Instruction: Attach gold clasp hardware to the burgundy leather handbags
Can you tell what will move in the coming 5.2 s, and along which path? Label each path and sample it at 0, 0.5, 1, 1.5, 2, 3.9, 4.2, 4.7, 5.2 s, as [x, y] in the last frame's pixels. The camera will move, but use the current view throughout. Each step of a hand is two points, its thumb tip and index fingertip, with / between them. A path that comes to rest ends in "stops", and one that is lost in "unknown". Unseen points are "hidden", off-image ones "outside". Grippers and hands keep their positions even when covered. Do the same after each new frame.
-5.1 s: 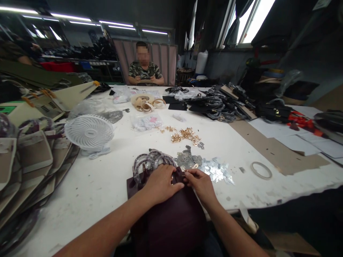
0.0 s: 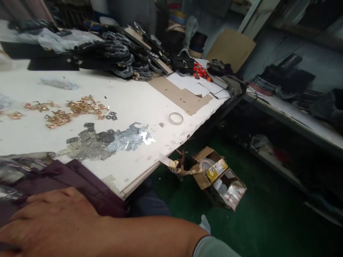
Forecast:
small gold clasp piece: hidden hidden [86, 121] [58, 134] outside hidden hidden outside outside

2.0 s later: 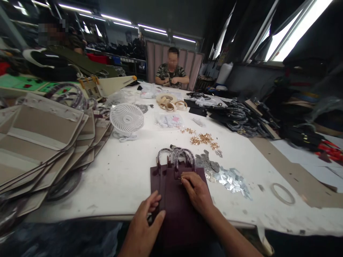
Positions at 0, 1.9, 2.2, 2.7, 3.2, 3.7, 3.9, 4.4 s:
burgundy leather handbag: [180, 205] [193, 218] [186, 204] [183, 208] [183, 208] [181, 210] stops
small gold clasp piece: [181, 178] hidden [198, 185] [187, 174] [183, 175] [179, 176] [179, 175] [175, 176]
left hand: [162, 206]/[157, 189] [174, 210]/[176, 191] [184, 180]/[180, 164] [177, 174]/[178, 169] [172, 171]/[168, 167] [170, 176]/[169, 170] stops

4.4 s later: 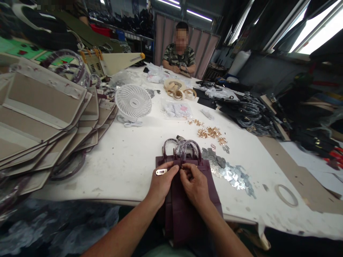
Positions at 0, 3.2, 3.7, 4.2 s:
burgundy leather handbag: [183, 202] [198, 180] stops
small gold clasp piece: [182, 168] hidden hidden [195, 196]

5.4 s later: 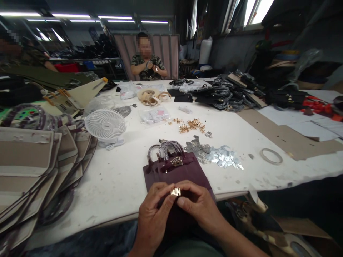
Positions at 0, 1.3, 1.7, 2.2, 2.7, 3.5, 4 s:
burgundy leather handbag: [180, 180] [181, 191] stops
small gold clasp piece: [176, 192] [181, 164] [179, 164] [178, 165] [178, 164] [176, 166] hidden
left hand: [173, 196]/[175, 188] [165, 167]/[172, 165] [165, 166]/[173, 166] [163, 165]/[172, 164] [164, 165]/[171, 164] [164, 166]/[169, 164] [163, 166]/[165, 163]
right hand: [178, 198]/[174, 190] [183, 165]/[184, 166] [182, 166]/[180, 168] [181, 167]/[177, 169] [181, 166]/[178, 167] [179, 168]/[176, 169] [175, 167]/[175, 168]

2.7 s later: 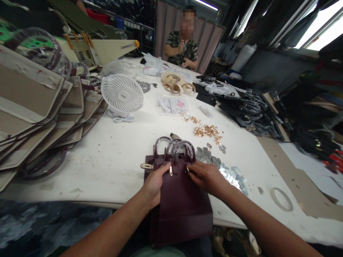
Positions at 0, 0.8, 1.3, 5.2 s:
burgundy leather handbag: [182, 198] [182, 199] [183, 199] [184, 163]
clear plastic bag of wrapped parts: [173, 106] [173, 106] [173, 106] [166, 103]
left hand: [174, 164]/[181, 166] [173, 166]/[179, 166] [172, 166]/[174, 163] unknown
right hand: [191, 173]/[186, 172] [188, 174]/[184, 173] [183, 172]/[182, 172] [171, 107]/[170, 106]

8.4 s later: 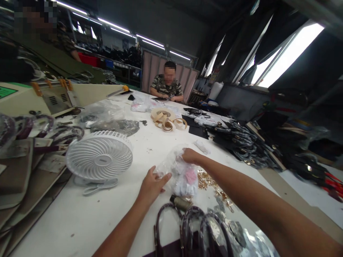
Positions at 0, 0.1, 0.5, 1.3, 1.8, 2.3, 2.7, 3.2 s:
clear plastic bag of wrapped parts: [180, 175] [183, 174] [221, 175] [259, 203] [245, 204] [255, 213] [262, 212] [191, 173]
bundle of white wrapped parts: hidden hidden hidden hidden hidden hidden [301, 248] [283, 223]
left hand: [170, 175]/[160, 167] [178, 183]/[173, 177] [213, 170]/[211, 170] [257, 180]/[248, 173] [245, 195]/[233, 184] [246, 203]/[240, 194] [245, 185]/[238, 182] [179, 156]/[172, 156]
right hand: [176, 155]/[178, 154] [181, 153]/[183, 154] [230, 161]/[225, 162] [273, 205]/[264, 199] [261, 211]/[251, 197] [274, 224]/[260, 213] [296, 230]/[280, 218] [288, 219]/[277, 211]

